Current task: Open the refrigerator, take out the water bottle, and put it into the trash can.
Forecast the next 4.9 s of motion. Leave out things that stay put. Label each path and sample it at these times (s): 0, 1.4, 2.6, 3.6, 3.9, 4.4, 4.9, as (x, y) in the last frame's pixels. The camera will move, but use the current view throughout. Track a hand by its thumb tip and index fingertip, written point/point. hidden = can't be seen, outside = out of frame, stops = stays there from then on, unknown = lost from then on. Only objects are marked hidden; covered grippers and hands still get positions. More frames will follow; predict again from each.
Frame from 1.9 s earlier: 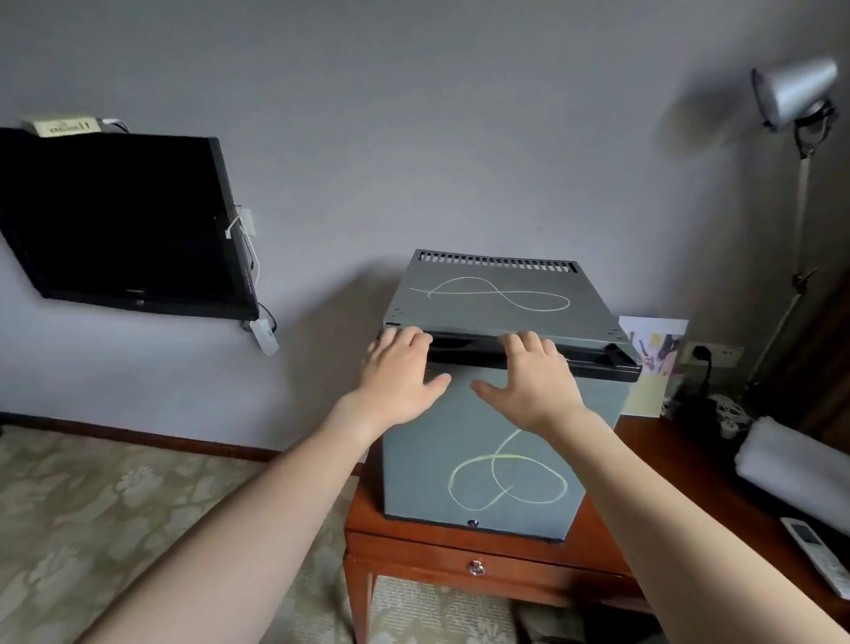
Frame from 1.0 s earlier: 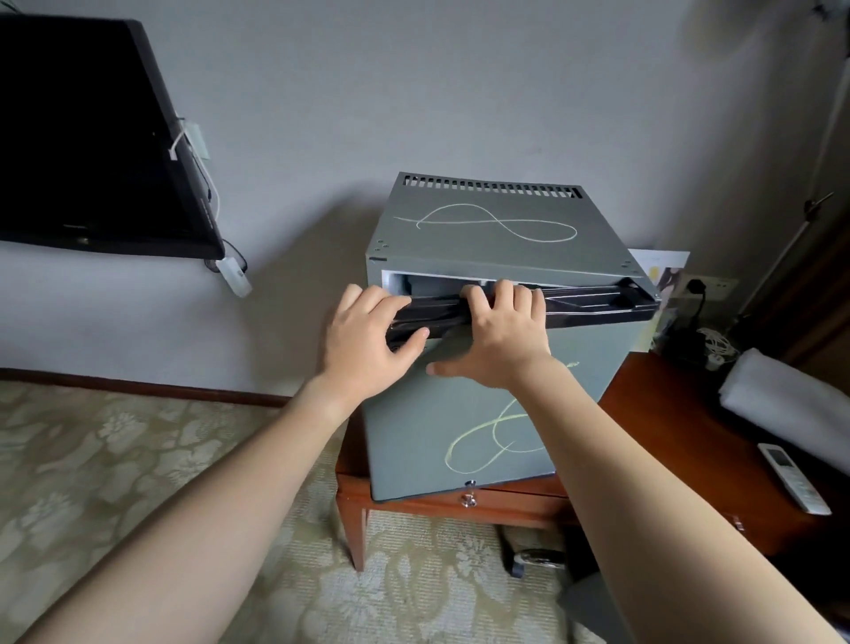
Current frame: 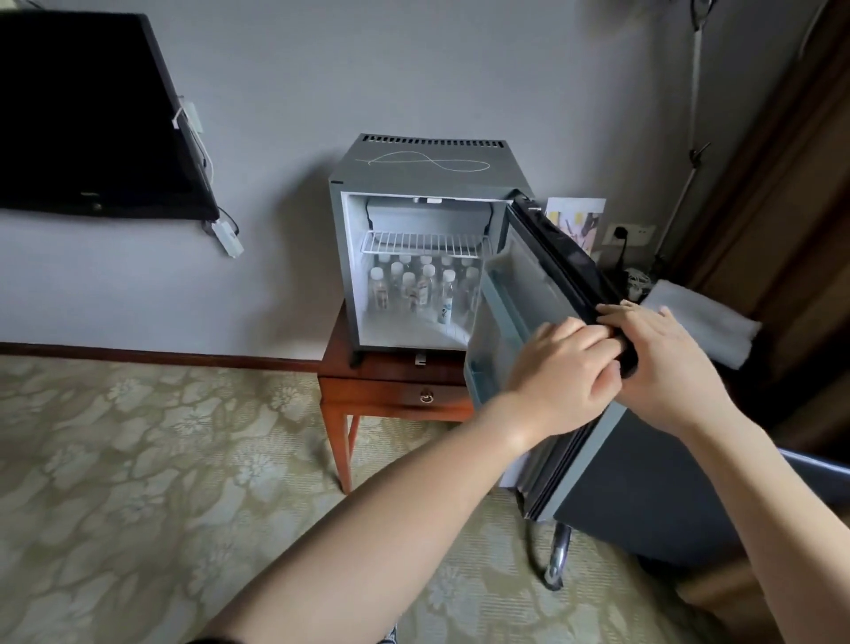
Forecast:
gray mini refrigerator door: (538, 352) (582, 373) (582, 373) hidden hidden hidden hidden
clear water bottle with red logo: (379, 289) (375, 271) (404, 304) outside outside outside outside
clear water bottle with red logo: (409, 293) (405, 285) (434, 278) outside outside outside outside
left hand: (603, 359)/(606, 354) (387, 281)/(377, 266) (418, 278)/(399, 277) outside outside outside outside
right hand: (604, 370)/(597, 317) (395, 298)/(419, 285) (406, 283)/(427, 249) outside outside outside outside

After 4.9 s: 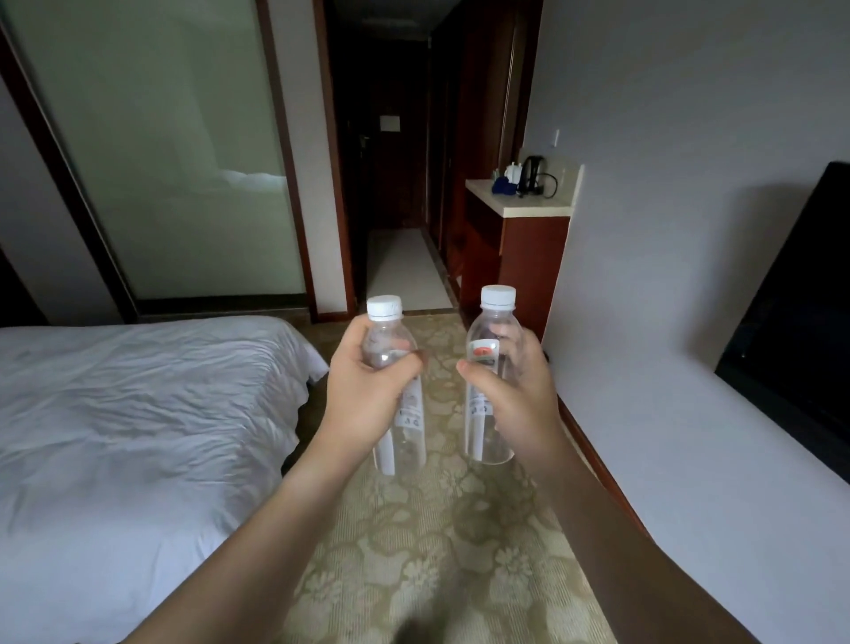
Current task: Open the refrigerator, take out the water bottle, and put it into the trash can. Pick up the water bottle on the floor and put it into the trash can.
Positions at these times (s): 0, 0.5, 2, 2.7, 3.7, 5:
clear water bottle with red logo: (393, 388) (416, 232) (510, 179) (538, 252) (535, 326) hidden
clear water bottle with red logo: (493, 376) (466, 240) (533, 187) (556, 257) (539, 328) hidden
left hand: (424, 355)/(406, 335) (433, 225)/(425, 215) (523, 178)/(519, 174) (547, 252)/(544, 253) (539, 322)/(538, 320) (504, 221)/(517, 227)
right hand: (457, 362)/(483, 323) (450, 231)/(465, 214) (528, 182)/(538, 180) (552, 253)/(562, 254) (544, 325)/(551, 334) (471, 251)/(464, 253)

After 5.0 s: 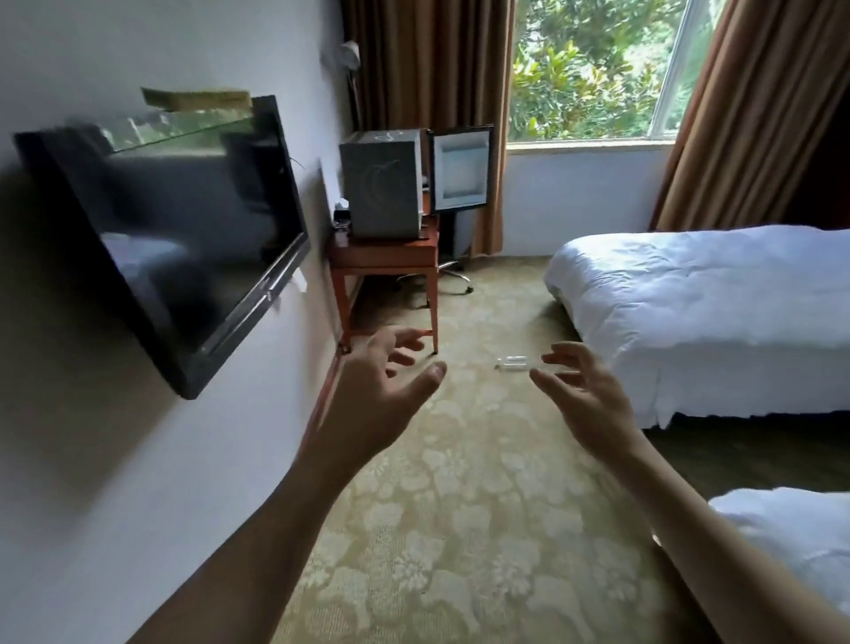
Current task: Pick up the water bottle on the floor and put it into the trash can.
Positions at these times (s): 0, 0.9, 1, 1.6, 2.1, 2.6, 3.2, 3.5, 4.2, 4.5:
clear water bottle with blue label: (513, 363) (513, 363) (513, 363) (513, 363) (513, 363) (513, 363) (509, 339) (516, 251) (525, 131) (494, 144)
left hand: (442, 363)/(425, 331) (519, 217)/(511, 212) (526, 208)/(518, 203) (542, 180)/(533, 182) (524, 226)/(518, 226) (514, 317)/(506, 318) (502, 340)/(503, 336) (521, 247)/(514, 249) (527, 123)/(522, 127) (490, 130)/(485, 140)
right hand: (528, 372)/(545, 349) (551, 223)/(565, 213) (555, 214)/(569, 205) (553, 189)/(560, 182) (531, 226)/(535, 223) (517, 312)/(519, 309) (517, 341)/(514, 337) (515, 260)/(514, 256) (518, 138)/(522, 132) (486, 146)/(487, 140)

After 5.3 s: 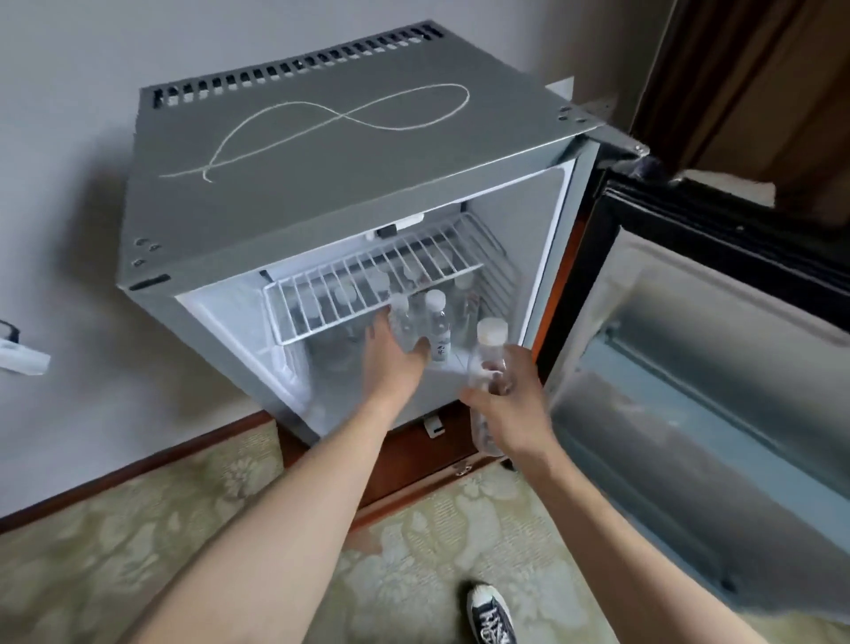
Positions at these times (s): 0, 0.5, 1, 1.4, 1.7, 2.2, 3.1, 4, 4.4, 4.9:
clear water bottle with blue label: (490, 388) (485, 366) (388, 420) outside hidden hidden hidden hidden hidden outside
clear water bottle with red logo: (404, 327) (404, 330) (334, 434) outside hidden hidden hidden hidden hidden outside
left hand: (426, 339)/(389, 308) (422, 334)/(388, 304) (365, 436)/(326, 387) outside unknown
right hand: (461, 387)/(489, 344) (459, 371)/(481, 332) (371, 437)/(374, 387) outside unknown

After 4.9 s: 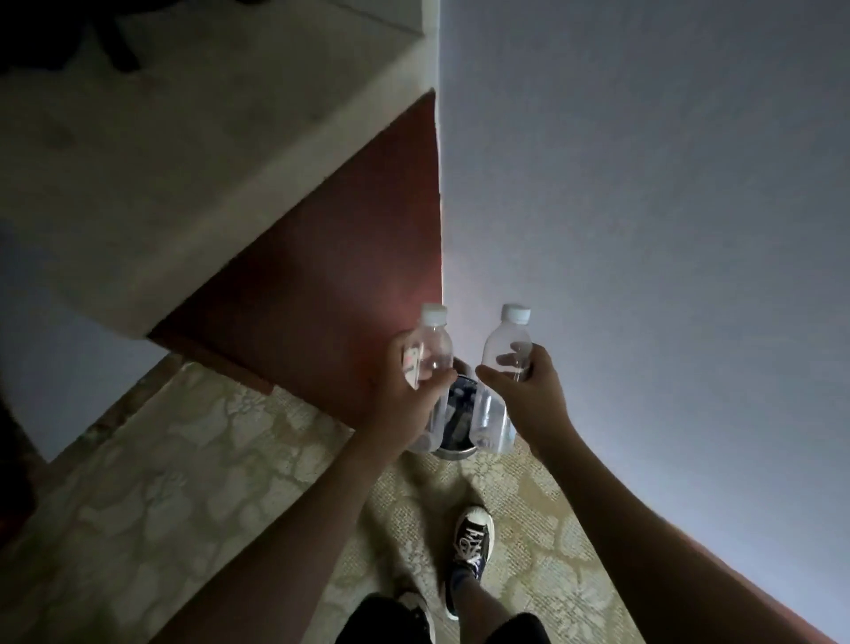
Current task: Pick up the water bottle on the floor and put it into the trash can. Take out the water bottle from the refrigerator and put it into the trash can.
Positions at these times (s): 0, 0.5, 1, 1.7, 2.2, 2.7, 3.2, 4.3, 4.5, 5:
clear water bottle with blue label: (502, 378) (476, 412) (460, 395) hidden hidden hidden hidden hidden hidden hidden
clear water bottle with red logo: (428, 378) (439, 401) (448, 380) hidden hidden hidden hidden hidden hidden hidden
left hand: (452, 373)/(429, 338) (455, 400)/(443, 383) (462, 380)/(454, 362) outside unknown
right hand: (476, 367)/(505, 348) (463, 404)/(479, 403) (471, 378)/(489, 372) outside unknown

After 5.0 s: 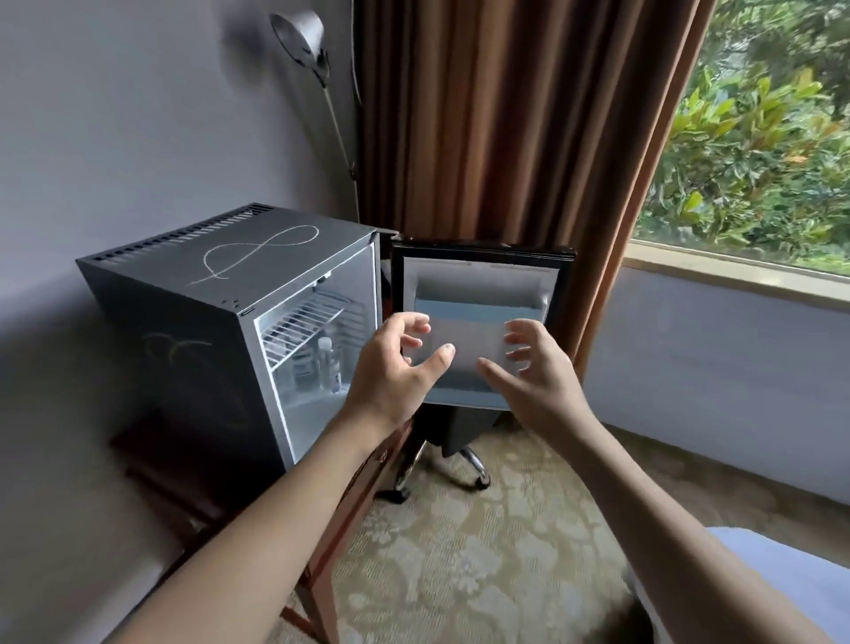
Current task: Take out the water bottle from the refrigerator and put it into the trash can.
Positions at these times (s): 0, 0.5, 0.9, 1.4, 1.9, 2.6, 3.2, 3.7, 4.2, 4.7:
clear water bottle with blue label: (328, 367) (328, 367) (328, 367) (330, 362) (328, 364) (375, 353) outside hidden hidden hidden
clear water bottle with red logo: hidden hidden (351, 318) (349, 341) (343, 350) (403, 311) outside hidden hidden hidden
left hand: (449, 347)/(434, 322) (396, 340)/(375, 331) (356, 341)/(327, 341) (342, 360)/(324, 350) (347, 361)/(328, 347) (399, 330)/(364, 330) unknown
right hand: (475, 360)/(504, 323) (424, 335)/(426, 313) (371, 345)/(371, 328) (338, 356)/(341, 344) (340, 366)/(333, 357) (404, 333)/(387, 307) outside unknown

